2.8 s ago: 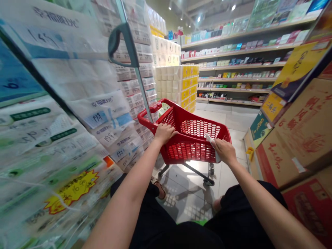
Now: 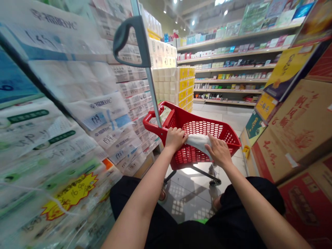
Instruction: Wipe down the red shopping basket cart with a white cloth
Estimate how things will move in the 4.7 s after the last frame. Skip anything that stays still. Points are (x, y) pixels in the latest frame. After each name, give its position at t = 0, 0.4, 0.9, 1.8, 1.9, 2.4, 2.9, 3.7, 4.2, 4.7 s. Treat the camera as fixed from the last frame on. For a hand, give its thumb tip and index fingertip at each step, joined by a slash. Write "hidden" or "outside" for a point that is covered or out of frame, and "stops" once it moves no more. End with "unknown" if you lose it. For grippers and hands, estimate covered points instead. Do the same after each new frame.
white cloth: (198, 143) (203, 145) (226, 135) (201, 148) (191, 146) (204, 149) (201, 148) (193, 147) (198, 145) (165, 136)
left hand: (188, 134)/(183, 137) (187, 136)/(184, 137) (187, 136)/(184, 137) (188, 137)/(184, 136) (188, 137)/(185, 137) (185, 136)/(183, 137) (188, 136)/(185, 137) (192, 136)/(187, 137) (199, 136)/(201, 133) (186, 138)/(191, 132)
right hand: (208, 146)/(209, 134) (210, 142)/(210, 137) (236, 126)/(239, 128) (199, 141)/(201, 140) (192, 140)/(193, 139) (205, 143)/(206, 142) (200, 142)/(202, 142) (203, 138)/(205, 143) (209, 139)/(211, 143) (208, 138)/(209, 142)

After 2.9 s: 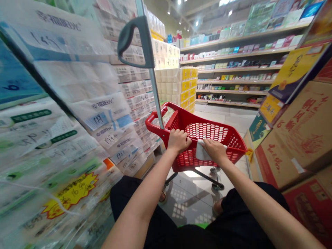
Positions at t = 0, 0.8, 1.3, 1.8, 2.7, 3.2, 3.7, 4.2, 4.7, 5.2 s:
red shopping cart: (197, 140) (198, 140) (197, 139) (196, 138) (195, 139) (194, 139) (191, 136) (191, 135) (189, 135) (190, 138)
white cloth: (202, 151) (195, 149) (200, 148) (166, 137) (203, 152) (176, 143) (195, 152) (188, 147) (205, 162) (194, 159)
left hand: (189, 138)/(186, 139) (193, 138)/(188, 139) (200, 138)/(203, 135) (187, 140)/(192, 133) (206, 148)/(203, 143) (177, 138)/(178, 133) (197, 145)/(195, 144) (191, 139)/(190, 139) (206, 153)/(203, 151) (197, 151)/(195, 150)
right hand: (202, 144)/(204, 144) (204, 140)/(207, 145) (211, 141)/(213, 145) (210, 141)/(211, 145) (209, 142)/(210, 146) (207, 141)/(208, 146) (200, 142)/(201, 146) (218, 145)/(219, 155) (213, 148)/(209, 150) (211, 155)/(211, 161)

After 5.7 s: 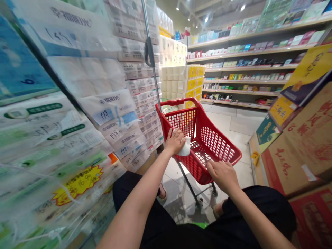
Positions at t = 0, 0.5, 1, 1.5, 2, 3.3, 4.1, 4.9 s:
red shopping cart: (196, 140) (199, 143) (202, 144) (204, 142) (202, 140) (201, 139) (199, 138) (197, 138)
white cloth: (184, 147) (181, 146) (184, 143) (189, 152) (192, 164) (197, 175) (202, 174) (197, 173)
left hand: (185, 139)/(185, 137) (182, 136)/(183, 135) (186, 135)/(187, 132) (190, 146)/(193, 146) (205, 171)/(202, 167) (196, 169)/(199, 166) (202, 168)/(202, 167) (195, 169)/(193, 167)
right hand: (209, 164)/(212, 171) (202, 173)/(203, 178) (215, 176)/(217, 175) (212, 166)/(217, 172) (208, 161)/(213, 167) (207, 160)/(209, 165) (204, 159)/(206, 163) (201, 159)/(204, 163)

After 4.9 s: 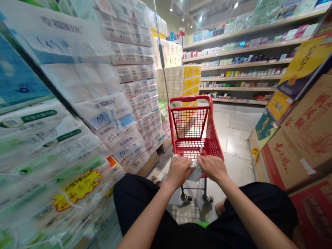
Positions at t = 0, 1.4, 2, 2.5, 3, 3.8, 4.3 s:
red shopping cart: (193, 137) (187, 137) (186, 136) (187, 135) (195, 134) (200, 134) (199, 134)
white cloth: (195, 172) (184, 169) (190, 166) (179, 167) (179, 160) (192, 166) (175, 161)
left hand: (192, 168)/(191, 167) (185, 163)/(181, 164) (193, 162)/(189, 161) (180, 161)/(183, 159) (181, 156)/(181, 155) (196, 162)/(192, 158) (178, 155)/(182, 153)
right hand: (198, 158)/(201, 162) (207, 161)/(207, 158) (200, 161)/(203, 158) (195, 161)/(197, 160) (202, 162)/(201, 157) (199, 162)/(204, 156) (196, 161)/(202, 158)

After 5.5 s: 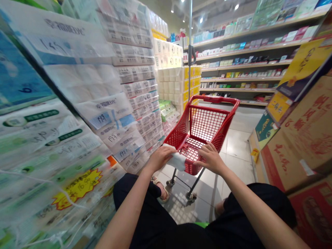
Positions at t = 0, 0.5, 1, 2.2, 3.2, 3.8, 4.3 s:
white cloth: (177, 160) (169, 131) (170, 148) (171, 157) (169, 154) (176, 157) (166, 152)
left hand: (173, 157)/(178, 153) (167, 141)/(169, 137) (178, 157)/(184, 154) (187, 165)/(187, 161) (180, 158)/(181, 152) (197, 149)/(194, 149) (173, 161)/(178, 154)
right hand: (195, 162)/(200, 158) (195, 162)/(199, 158) (194, 162)/(199, 157) (193, 159)/(189, 154) (195, 147)/(199, 146) (200, 144)/(201, 148) (201, 145)/(201, 148)

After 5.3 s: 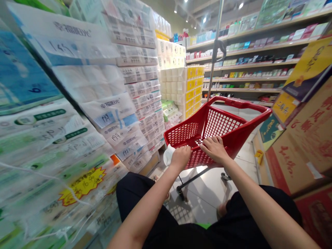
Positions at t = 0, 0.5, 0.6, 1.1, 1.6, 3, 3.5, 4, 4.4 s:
red shopping cart: (210, 134) (210, 136) (210, 135) (208, 135) (208, 136) (205, 141) stops
white cloth: (169, 155) (172, 152) (171, 152) (175, 157) (184, 157) (171, 148) (189, 146) (177, 149) (165, 150)
left hand: (192, 152)/(189, 152) (177, 160)/(180, 154) (176, 158)/(179, 155) (193, 154)/(195, 146) (192, 153)/(190, 151) (181, 145)/(180, 145) (206, 143)/(204, 142) (182, 147)/(183, 145) (167, 149)/(168, 147)
right hand: (201, 146)/(204, 147) (203, 146)/(206, 148) (203, 145)/(206, 148) (202, 145)/(205, 148) (205, 144)/(203, 147) (213, 140)/(217, 141) (212, 140)/(214, 143) (217, 140)/(216, 142) (215, 139)/(216, 142)

